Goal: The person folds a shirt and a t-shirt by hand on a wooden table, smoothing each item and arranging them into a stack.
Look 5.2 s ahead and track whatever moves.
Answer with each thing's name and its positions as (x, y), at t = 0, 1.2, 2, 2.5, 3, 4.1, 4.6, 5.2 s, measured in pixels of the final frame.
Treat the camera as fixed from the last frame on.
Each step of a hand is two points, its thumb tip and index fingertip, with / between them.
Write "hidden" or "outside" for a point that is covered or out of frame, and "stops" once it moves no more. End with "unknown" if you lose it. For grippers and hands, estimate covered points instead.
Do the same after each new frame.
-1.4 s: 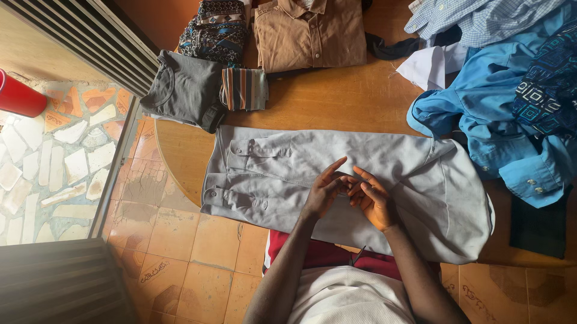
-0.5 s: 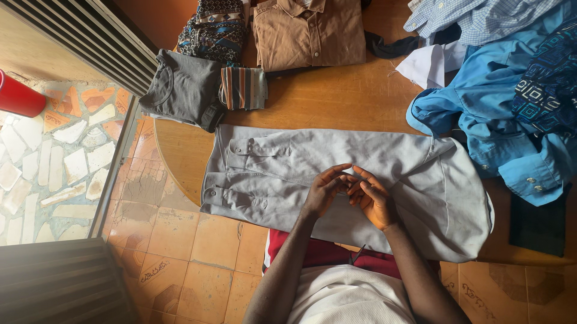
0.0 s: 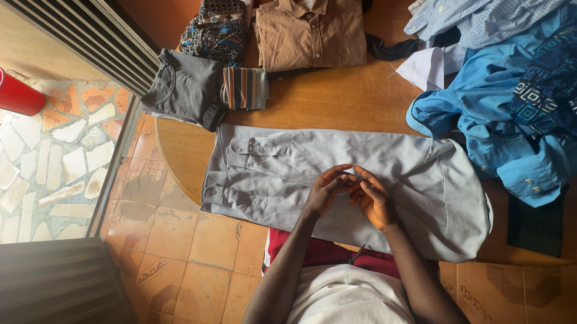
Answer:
light grey button-up shirt: (350, 186) (350, 186) (350, 186) (350, 186) (350, 186) (349, 175) (343, 182) (349, 198)
left hand: (343, 177)/(351, 166) (318, 155)/(296, 134) (310, 160)/(292, 141) (227, 194)/(200, 191) (217, 194)/(192, 195) (216, 193)/(199, 200) (203, 194)/(190, 188) (269, 216)/(254, 195)
right hand: (365, 182)/(354, 169) (418, 163)/(434, 147) (418, 167)/(431, 154) (437, 175)/(438, 173) (357, 166)/(353, 153) (244, 145)/(242, 133) (234, 148)/(226, 137) (272, 148)/(263, 130)

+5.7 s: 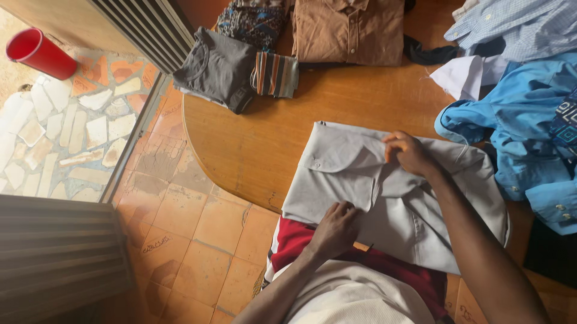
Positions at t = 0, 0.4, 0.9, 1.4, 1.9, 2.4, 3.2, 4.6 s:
light grey button-up shirt: (397, 193) (394, 189) (392, 195) (389, 198) (388, 192) (384, 197) (381, 200) (384, 193)
left hand: (355, 225)/(362, 208) (330, 175)/(331, 175) (324, 138)/(328, 127) (314, 136)/(307, 128) (290, 194)/(284, 163) (276, 219)/(274, 200) (276, 220)/(271, 214) (270, 199)/(266, 186)
right hand: (402, 155)/(384, 144) (372, 142)/(370, 136) (337, 150)/(350, 134) (345, 151)/(358, 139) (355, 148)/(360, 133) (282, 227)/(284, 211) (270, 207)/(269, 202) (309, 195)/(307, 193)

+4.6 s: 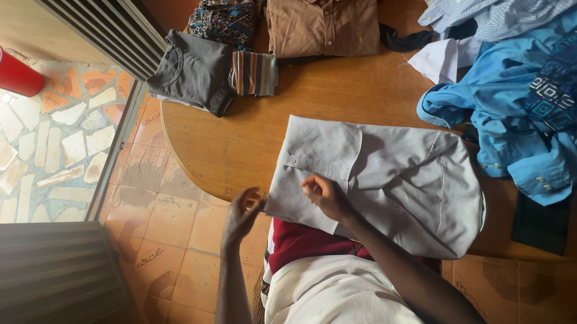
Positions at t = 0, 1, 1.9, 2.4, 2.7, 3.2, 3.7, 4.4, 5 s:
light grey button-up shirt: (377, 183) (370, 179) (372, 175) (370, 146) (373, 144) (368, 157) (368, 155) (362, 151) (355, 159)
left hand: (265, 199)/(260, 187) (290, 191)/(280, 190) (385, 197)/(386, 177) (393, 167)/(386, 143) (395, 161)/(387, 136) (386, 178)/(381, 155) (397, 196)/(404, 184) (392, 180)/(389, 173) (336, 160)/(325, 141)
right hand: (303, 192)/(301, 190) (273, 147)/(282, 109) (432, 256)/(426, 229) (435, 215)/(440, 209) (442, 203)/(443, 203) (435, 219)/(443, 218) (430, 217)/(436, 214) (432, 214)/(437, 211) (428, 218)/(428, 199)

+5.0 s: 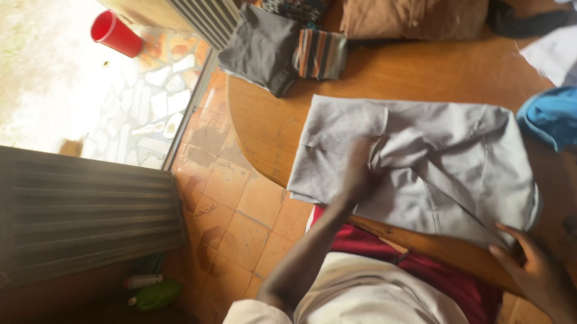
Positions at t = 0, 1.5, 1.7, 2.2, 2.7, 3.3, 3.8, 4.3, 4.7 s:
light grey button-up shirt: (415, 167) (392, 170) (393, 174) (417, 183) (427, 180) (449, 190) (449, 191) (454, 207) (444, 196)
left hand: (391, 163)/(383, 140) (350, 142)/(350, 110) (419, 171)/(418, 128) (481, 243)/(488, 202) (439, 254)/(453, 244) (444, 269)/(450, 256) (470, 258)/(479, 220) (456, 294)/(471, 276) (459, 296)/(486, 247)
right hand: (496, 248)/(502, 227) (385, 211)/(381, 195) (418, 196)/(410, 184) (469, 167)/(460, 169) (468, 174)/(462, 177) (513, 198)/(498, 183) (489, 217)/(505, 183) (505, 248)/(544, 230) (491, 238)/(510, 228)

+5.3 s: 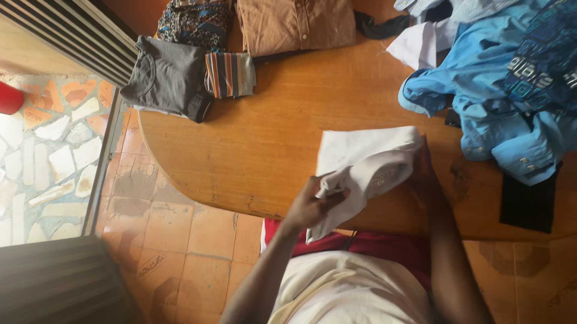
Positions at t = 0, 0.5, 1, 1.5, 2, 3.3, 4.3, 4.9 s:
light grey button-up shirt: (365, 173) (336, 175) (325, 150) (322, 149) (323, 154) (324, 153) (320, 155) (318, 153)
left hand: (346, 193)/(339, 180) (275, 144)/(277, 139) (265, 129)/(259, 126) (267, 135)/(260, 129) (267, 125)/(250, 124) (269, 131)/(262, 135) (325, 138)/(324, 98) (317, 137)/(320, 104)
right hand: (406, 162)/(399, 140) (400, 157)/(396, 137) (381, 108)/(389, 111) (372, 101)/(369, 103) (364, 113)/(368, 105) (365, 117)/(372, 119) (364, 126)/(377, 115) (357, 118)/(371, 114)

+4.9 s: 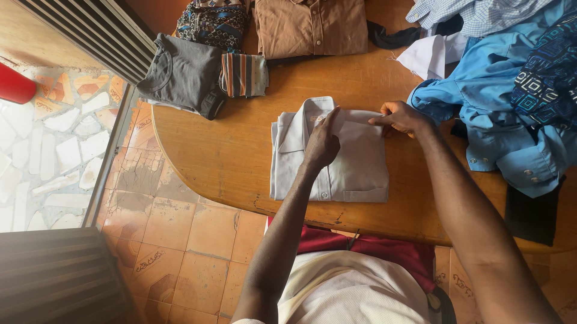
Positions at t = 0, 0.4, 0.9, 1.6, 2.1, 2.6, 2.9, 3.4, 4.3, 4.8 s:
light grey button-up shirt: (330, 155) (330, 152) (333, 163) (334, 160) (333, 163) (335, 172) (328, 128) outside (323, 28) (323, 28)
left hand: (330, 139)/(336, 106) (339, 142)/(329, 119) (294, 170)/(276, 166) (290, 144)/(265, 143) (292, 140)/(282, 156) (281, 153)/(279, 164) (270, 117)/(273, 115) outside (301, 151)/(301, 143) (305, 169)/(302, 156)
right hand: (370, 123)/(384, 120) (373, 120)/(384, 113) (379, 184)/(397, 180) (373, 161)/(396, 151) (368, 165)/(377, 167) (385, 170)/(382, 160) (377, 120)/(374, 111) outside (375, 144)/(374, 141) (369, 160)/(367, 157)

